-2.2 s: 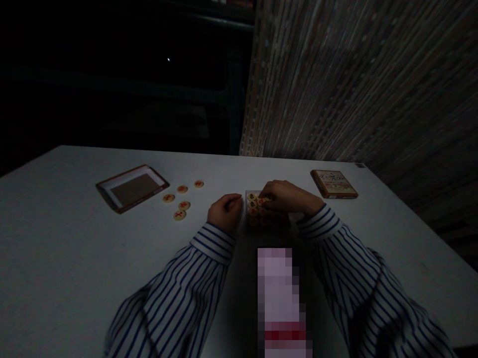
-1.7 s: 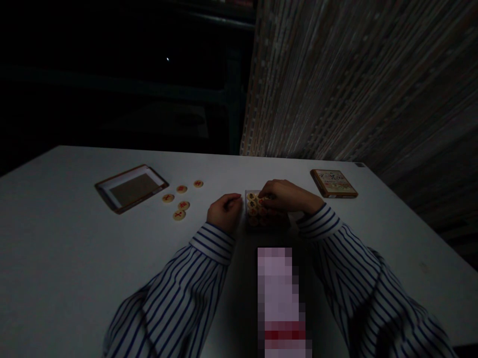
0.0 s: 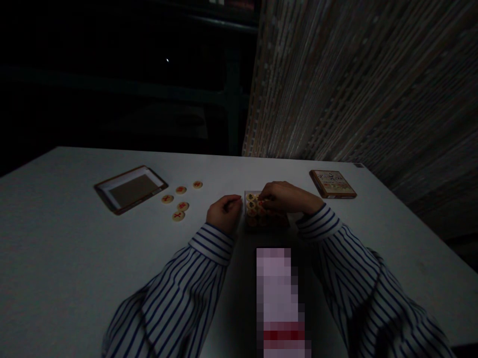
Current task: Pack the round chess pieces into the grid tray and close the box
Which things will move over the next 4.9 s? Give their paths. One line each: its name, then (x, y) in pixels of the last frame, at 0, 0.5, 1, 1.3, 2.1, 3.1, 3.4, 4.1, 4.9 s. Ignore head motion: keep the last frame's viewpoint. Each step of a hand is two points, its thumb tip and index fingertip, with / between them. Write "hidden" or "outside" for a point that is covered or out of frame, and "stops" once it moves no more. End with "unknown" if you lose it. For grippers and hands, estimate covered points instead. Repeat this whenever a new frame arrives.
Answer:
left hand: (242, 201)/(240, 199) (242, 201)/(241, 199) (241, 204)/(240, 201) (241, 203)/(238, 202) (238, 206)/(237, 205) (185, 211)/(178, 203) (191, 217)/(180, 204) (187, 210)/(184, 204) (188, 201)/(184, 191)
right hand: (265, 204)/(259, 202) (266, 204)/(259, 203) (274, 178)/(266, 177) (276, 174)/(266, 172) (272, 177)/(264, 177) (242, 179)/(236, 179) (221, 181)/(216, 183) (203, 191)/(202, 196) (207, 184)/(203, 188)

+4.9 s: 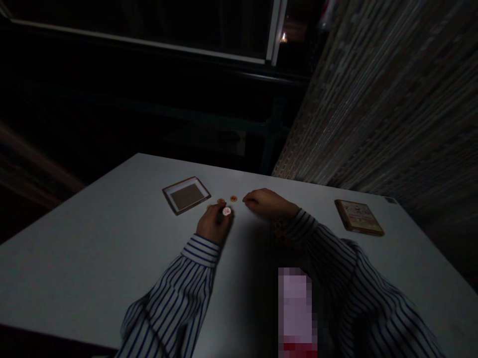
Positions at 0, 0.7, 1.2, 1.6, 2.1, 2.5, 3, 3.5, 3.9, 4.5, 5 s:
round wooden chess piece: (226, 211) (240, 208) (251, 207) (257, 207) (266, 199) (269, 194) (276, 197) (280, 199) (282, 200) stops
left hand: (230, 214)/(227, 204) (247, 211)/(241, 204) (258, 211)/(251, 203) (266, 211)/(257, 203) (273, 203)/(266, 195) (276, 198)/(270, 192) (280, 195)/(277, 191) (283, 201)/(281, 197) (286, 203)/(278, 198) (285, 206)/(278, 201) (279, 207)/(277, 202)
right hand: (247, 203)/(242, 204) (270, 197)/(263, 194) (283, 201)/(276, 196) (287, 202)/(279, 197) (289, 201)/(282, 196) (291, 201)/(284, 195) (294, 200)/(287, 195) (292, 202)/(286, 199) (290, 205)/(283, 199) (288, 210)/(282, 203) (285, 213)/(281, 204)

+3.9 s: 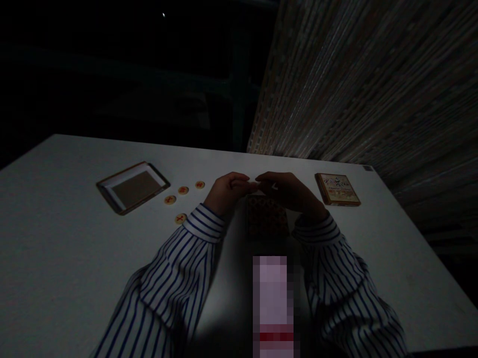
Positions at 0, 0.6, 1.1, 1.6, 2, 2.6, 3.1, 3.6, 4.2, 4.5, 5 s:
left hand: (257, 187)/(249, 181) (257, 191)/(250, 185) (251, 192)/(249, 186) (252, 196)/(250, 187) (251, 198)/(251, 189) (241, 196)/(245, 189) stops
right hand: (263, 188)/(255, 182) (261, 194)/(255, 187) (258, 198)/(253, 188) (257, 200)/(253, 193) (258, 203)/(252, 195) (257, 202)/(259, 202) (255, 205)/(259, 206) (255, 206)/(258, 208) (256, 209)/(259, 208) (256, 208)/(259, 208) (266, 199)/(264, 195)

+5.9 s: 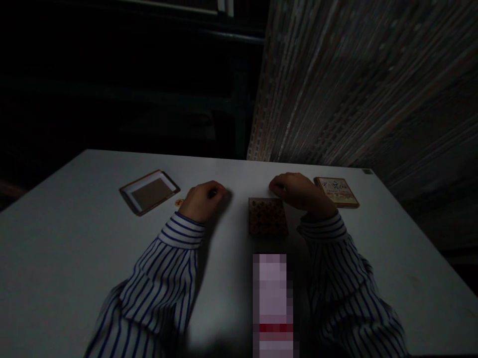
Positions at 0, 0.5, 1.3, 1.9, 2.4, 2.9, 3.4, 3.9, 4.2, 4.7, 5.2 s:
round wooden chess piece: (191, 194) (191, 194) (191, 194) (191, 195) (192, 195) (192, 191) (199, 189) (217, 190) (229, 192) (244, 193) (251, 190)
left hand: (226, 191)/(225, 193) (186, 196)/(187, 198) (191, 197)/(188, 187) (192, 199)/(190, 188) (194, 196)/(193, 189) (194, 193)/(193, 186) (203, 191)/(202, 181) (222, 193)/(220, 181) (233, 196)/(230, 183) (247, 196)/(246, 187) (254, 190)/(248, 186)
right hand: (274, 188)/(272, 190) (269, 187)/(266, 188) (228, 182)/(224, 183) (206, 183)/(203, 183) (207, 185)/(204, 183) (212, 181)/(207, 178) (222, 178)/(216, 174) (238, 184)/(234, 182) (243, 190)/(239, 190) (247, 192)/(248, 192) (255, 190)/(251, 191)

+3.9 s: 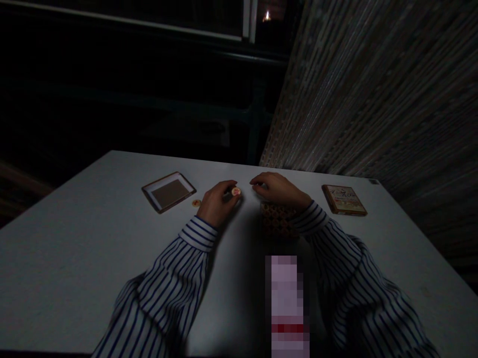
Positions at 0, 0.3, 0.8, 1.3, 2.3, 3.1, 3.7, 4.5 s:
round wooden chess piece: (235, 192) (246, 194) (260, 195) (266, 192) (266, 192) (263, 200) (270, 201) hidden
left hand: (240, 194)/(237, 183) (250, 197)/(247, 186) (263, 199)/(262, 190) (269, 193)/(263, 189) (267, 192)/(264, 190) (263, 198)/(261, 197) (257, 203)/(257, 200) (256, 205)/(257, 202)
right hand: (255, 187)/(249, 185) (259, 193)/(255, 193) (264, 195)/(264, 194) (270, 193)/(266, 194) (268, 199)/(264, 192) (264, 205)/(261, 199) (274, 205)/(269, 200) (270, 205)/(270, 205)

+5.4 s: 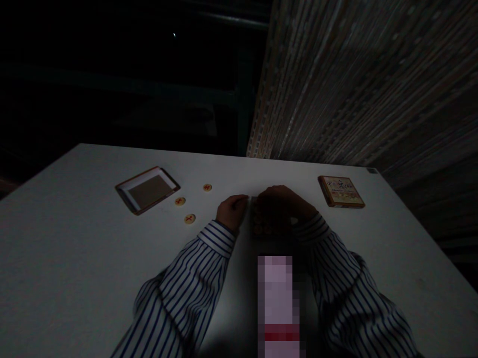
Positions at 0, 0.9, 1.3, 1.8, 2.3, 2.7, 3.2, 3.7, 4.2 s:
left hand: (247, 201)/(248, 198) (247, 201)/(248, 198) (247, 201)/(248, 199) (247, 201)/(248, 199) (246, 202)/(247, 199) (247, 201)/(248, 200) (224, 208)/(223, 204) (180, 215)/(179, 212) (194, 225)/(190, 216)
right hand: (263, 202)/(261, 203) (262, 203)/(259, 203) (263, 203)/(259, 204) (263, 204)/(260, 205) (275, 188)/(272, 191) (279, 185)/(276, 187) (273, 186)/(267, 186) (237, 200)/(234, 201) (209, 203)/(210, 205)

